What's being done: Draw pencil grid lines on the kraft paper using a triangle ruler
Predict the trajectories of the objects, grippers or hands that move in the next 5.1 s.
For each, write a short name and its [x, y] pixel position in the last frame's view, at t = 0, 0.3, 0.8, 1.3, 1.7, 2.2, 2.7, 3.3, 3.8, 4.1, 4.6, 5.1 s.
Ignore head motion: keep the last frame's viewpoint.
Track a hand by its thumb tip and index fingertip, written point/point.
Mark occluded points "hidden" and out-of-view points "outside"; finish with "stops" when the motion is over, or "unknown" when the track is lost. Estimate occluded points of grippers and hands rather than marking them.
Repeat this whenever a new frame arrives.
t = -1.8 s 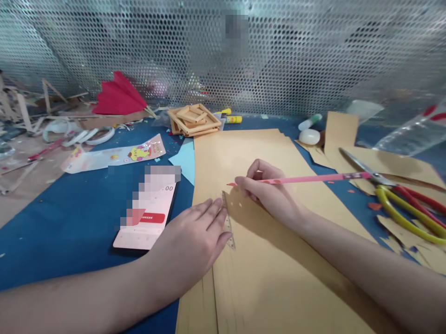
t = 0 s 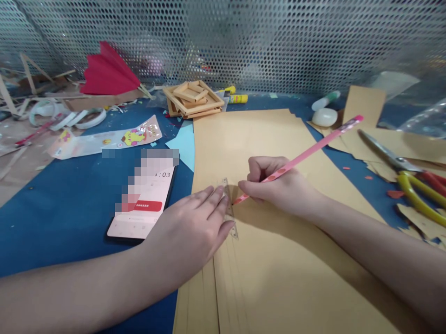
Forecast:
pink pencil: [298, 160] [291, 164] [278, 172] [329, 178] [363, 233] [372, 227] [381, 227] [380, 225] [369, 228] [339, 231] [368, 234] [306, 291]
clear triangle ruler: [229, 210] [228, 210] [229, 209] [233, 234] [241, 281] [243, 284] [246, 285] [246, 287] [245, 283] [244, 286] [242, 294] [239, 275]
left hand: [233, 223]/[232, 197] [232, 223]/[230, 198] [230, 224]/[228, 207] [239, 254]/[235, 224] [248, 311]/[245, 268] [249, 312]/[245, 273] [252, 316]/[245, 278] [249, 317]/[246, 283] [252, 314]/[245, 278] [251, 313]/[243, 277] [249, 323]/[241, 282] [234, 292]/[239, 263]
right hand: [242, 185]/[262, 188] [245, 198]/[262, 194] [241, 209]/[261, 206] [243, 189]/[250, 195] [249, 220]/[275, 236] [252, 220]/[279, 234] [254, 221]/[281, 235] [253, 228]/[282, 241] [257, 263]/[289, 273] [261, 291]/[289, 296] [272, 211]/[271, 234] [269, 258]/[256, 219]

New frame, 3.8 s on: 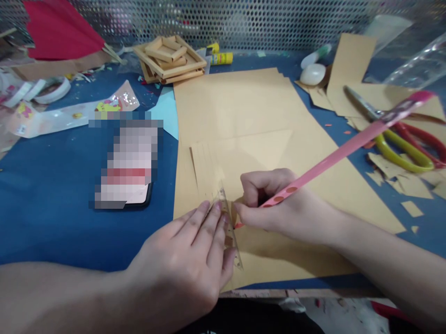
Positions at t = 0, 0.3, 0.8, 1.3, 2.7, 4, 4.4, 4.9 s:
pink pencil: [333, 159] [308, 167] [330, 159] [281, 225] [349, 179] [335, 182] [328, 169] [320, 184]
clear triangle ruler: [229, 227] [229, 229] [227, 234] [225, 221] [226, 222] [226, 222] [224, 223] [216, 245]
left hand: [235, 247]/[230, 224] [234, 247]/[228, 223] [232, 253]/[226, 226] [220, 234]/[225, 213] [221, 236]/[230, 213] [220, 235]/[228, 217] [217, 236]/[223, 220] [238, 288]/[219, 234]
right hand: [240, 209]/[266, 211] [242, 230]/[264, 226] [249, 156]/[250, 180] [250, 205]/[240, 176] [245, 189]/[271, 198] [243, 213]/[271, 215] [251, 185]/[283, 195] [244, 210]/[272, 214]

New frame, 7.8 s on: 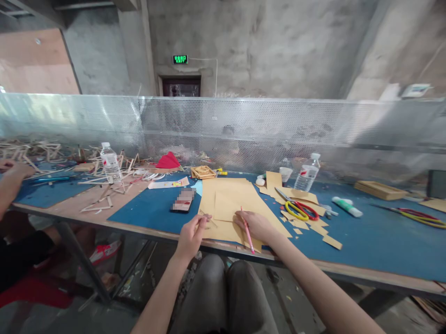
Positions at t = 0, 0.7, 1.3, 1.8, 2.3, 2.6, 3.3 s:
pink pencil: [247, 229] [257, 217] [253, 256] [262, 255] [262, 184] [247, 183] [242, 184]
clear triangle ruler: [206, 220] hidden hidden [223, 205] [230, 210] [227, 207] [228, 204]
kraft paper sheet: [235, 206] [236, 197] [238, 215] [243, 217] [249, 222] stops
left hand: [211, 223]/[210, 216] [262, 246]/[260, 237] [219, 201]/[217, 197] [243, 215]/[240, 207] [246, 225]/[246, 217] [245, 225]/[244, 216] [237, 223]/[239, 211]
right hand: [235, 222]/[236, 217] [250, 203]/[248, 201] [253, 242]/[245, 236] [255, 246]/[250, 239] [242, 190]/[239, 196] [225, 187]/[224, 187] [227, 188]/[229, 195]

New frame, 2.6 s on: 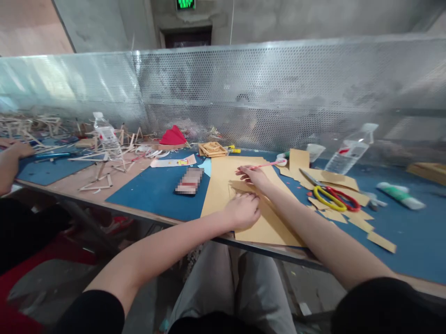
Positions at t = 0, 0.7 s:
right hand: [236, 169]/[235, 169] [238, 170]/[241, 178]

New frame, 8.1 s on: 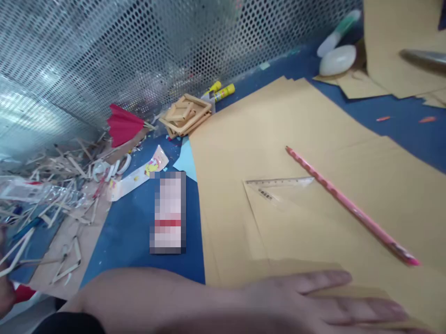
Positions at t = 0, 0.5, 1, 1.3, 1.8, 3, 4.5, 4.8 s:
pink pencil: [346, 201] [346, 201] [346, 201] [349, 202] [311, 148] [362, 184] [329, 174] [329, 175]
clear triangle ruler: [277, 188] [277, 188] [277, 188] [269, 189] [281, 220] [279, 239] [265, 237] [265, 237]
kraft paper sheet: [348, 237] [348, 237] [348, 237] [348, 237] [431, 322] hidden hidden hidden

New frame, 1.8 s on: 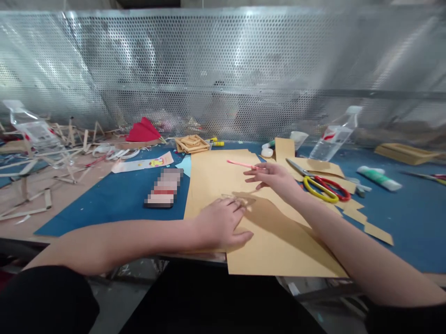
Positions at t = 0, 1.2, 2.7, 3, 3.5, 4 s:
pink pencil: [251, 167] [262, 178] [255, 177] stops
clear triangle ruler: [235, 199] [232, 207] [226, 204] stops
kraft paper sheet: [275, 228] [261, 234] stops
left hand: [252, 234]/[249, 207] [259, 253]/[248, 215] [258, 253]/[247, 205] unknown
right hand: [251, 172]/[252, 170] [227, 178]/[232, 185] [225, 190]/[233, 191] [224, 189]/[233, 191] [226, 192]/[234, 192] [227, 193]/[235, 192]

